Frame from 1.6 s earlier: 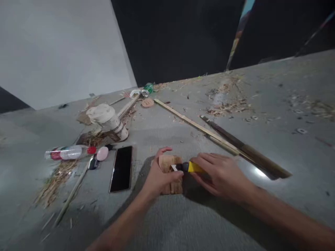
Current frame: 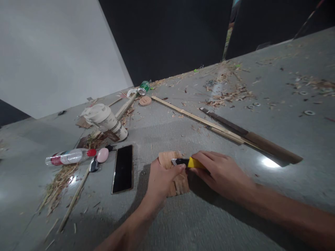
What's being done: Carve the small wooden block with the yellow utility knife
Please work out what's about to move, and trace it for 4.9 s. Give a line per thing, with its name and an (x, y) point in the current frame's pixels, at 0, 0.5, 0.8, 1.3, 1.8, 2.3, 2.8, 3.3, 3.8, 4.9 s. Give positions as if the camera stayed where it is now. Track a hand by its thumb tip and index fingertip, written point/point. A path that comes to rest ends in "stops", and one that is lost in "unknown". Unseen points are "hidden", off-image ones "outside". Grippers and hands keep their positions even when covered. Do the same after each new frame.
small wooden block: (174, 173) (174, 173) (175, 175) (176, 176) (176, 175) (177, 176) (177, 176) (177, 177) (177, 178) (179, 181)
yellow utility knife: (195, 163) (194, 163) (199, 166) stops
left hand: (185, 165)/(178, 161) (185, 165)/(177, 162) (190, 171)/(180, 160) (192, 175)/(182, 161) (193, 176)/(183, 161) (193, 178)/(185, 158) (193, 177)/(185, 159) (193, 173)/(188, 161) (195, 175)/(191, 164) (195, 169)/(189, 170)
right hand: (193, 166)/(196, 167) (193, 167)/(194, 167) (195, 171)/(200, 169) (196, 173)/(204, 171) (196, 173)/(204, 171) (197, 174)/(205, 171) (197, 173)/(202, 169) (197, 172)/(203, 170) (200, 173)/(204, 168) (198, 171)/(205, 171)

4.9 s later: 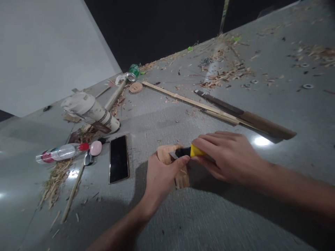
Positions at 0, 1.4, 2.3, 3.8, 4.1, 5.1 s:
yellow utility knife: (196, 151) (196, 155) (196, 155) (194, 148) (194, 155) (192, 156)
left hand: (189, 154)/(184, 155) (193, 163)/(180, 147) (193, 164)/(181, 148) (186, 154)/(180, 149) (187, 158)/(175, 145) (186, 156)/(183, 151)
right hand: (193, 155)/(200, 154) (193, 161)/(199, 159) (194, 161)/(199, 160) (188, 154)/(198, 155) (189, 160)/(196, 158) (187, 161)/(194, 160)

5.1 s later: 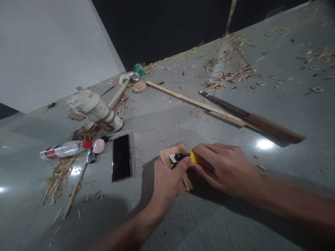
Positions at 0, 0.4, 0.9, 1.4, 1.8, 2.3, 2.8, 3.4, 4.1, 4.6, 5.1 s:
yellow utility knife: (196, 158) (195, 158) (201, 151) (203, 149) (205, 147) (204, 147) (205, 147) (205, 147) (201, 158) stops
left hand: (190, 157)/(186, 152) (192, 158)/(189, 151) (174, 150)/(181, 152) (165, 146)/(177, 145) (175, 155)/(168, 141) (166, 148)/(169, 141) (168, 150)/(167, 142) (177, 163)/(167, 141) (197, 165)/(187, 146) (199, 165)/(188, 145) (196, 161)/(189, 159)
right hand: (191, 163)/(197, 161) (191, 163)/(194, 162) (193, 154)/(202, 159) (196, 153)/(205, 159) (197, 150)/(205, 157) (198, 150)/(206, 157) (198, 151)/(206, 156) (198, 151)/(207, 156) (198, 164)/(203, 162) (197, 163)/(200, 162) (195, 162)/(202, 162)

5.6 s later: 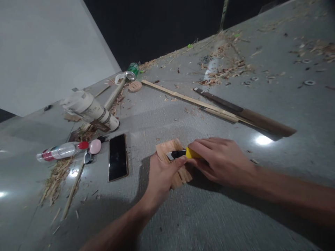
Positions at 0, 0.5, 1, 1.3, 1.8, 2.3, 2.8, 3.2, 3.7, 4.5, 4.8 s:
yellow utility knife: (193, 153) (192, 153) (196, 146) (194, 153) (196, 153) (196, 153) (195, 153) (193, 152) (191, 153) (195, 151) (194, 152)
left hand: (186, 156)/(182, 155) (186, 154)/(180, 152) (187, 156)/(172, 137) (189, 157)/(174, 138) (190, 157)/(180, 141) (190, 159)/(181, 143) (189, 156)/(184, 151) (185, 154)/(183, 156) (183, 153)/(180, 153) (187, 156)/(179, 144) (185, 156)/(177, 144)
right hand: (187, 158)/(194, 157) (186, 160)/(194, 157) (192, 151)/(197, 149) (190, 158)/(198, 157) (193, 158)/(200, 157) (194, 159)/(201, 159) (192, 157)/(200, 157) (191, 157)/(197, 157) (187, 158)/(195, 159) (192, 155)/(196, 156) (192, 156)/(198, 157)

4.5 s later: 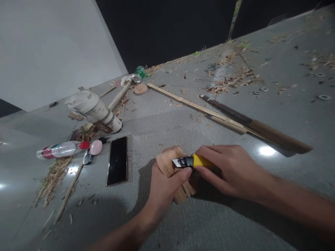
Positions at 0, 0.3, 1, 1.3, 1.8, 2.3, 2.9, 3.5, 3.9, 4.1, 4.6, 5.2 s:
small wooden block: (175, 174) (176, 174) (176, 175) (175, 174) (172, 172) (179, 176) (178, 177) (180, 177) (178, 176) (176, 175) (171, 175) (174, 181)
yellow utility knife: (199, 161) (200, 162) (202, 163) (198, 163) (195, 163) (200, 164) (201, 159) (205, 166) (200, 169) (196, 170) (189, 168) (208, 142)
left hand: (192, 167)/(183, 152) (189, 167)/(180, 152) (189, 164)/(185, 169) (186, 161)/(181, 159) (184, 159)/(180, 156) (192, 168)/(179, 147) (185, 164)/(176, 146) (193, 167)/(186, 151) (189, 162)/(187, 161) (186, 162)/(184, 160) (182, 159)/(178, 152) (189, 164)/(181, 157)
right hand: (197, 166)/(200, 166) (196, 167)/(202, 168) (196, 168)/(205, 171) (192, 167)/(201, 172) (190, 166)/(198, 170) (193, 167)/(200, 168) (194, 163)/(204, 164) (197, 168)/(208, 168) (193, 169)/(204, 170) (191, 168)/(202, 171) (185, 167)/(196, 170) (207, 131)/(211, 131)

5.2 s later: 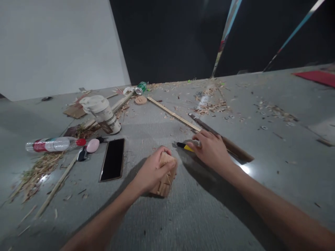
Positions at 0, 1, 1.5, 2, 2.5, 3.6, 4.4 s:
small wooden block: (164, 174) (160, 177) (154, 184) (159, 154) (158, 154) (155, 157) (154, 157)
yellow utility knife: (191, 147) (202, 154) stops
small wooden-handled chisel: hidden (181, 158) (189, 154) (168, 149) (168, 147) (159, 151) hidden
left hand: (176, 161)/(171, 157) (165, 190)/(157, 169) (157, 176)/(160, 168) (158, 145)/(163, 147) (157, 143)/(158, 137) (147, 146)/(156, 146) (149, 146)/(157, 147)
right hand: (191, 141)/(195, 141) (186, 158)/(187, 163) (183, 147)/(186, 157) (170, 127)/(178, 142) (170, 126)/(178, 137) (168, 120)/(174, 151) (160, 132)/(174, 157)

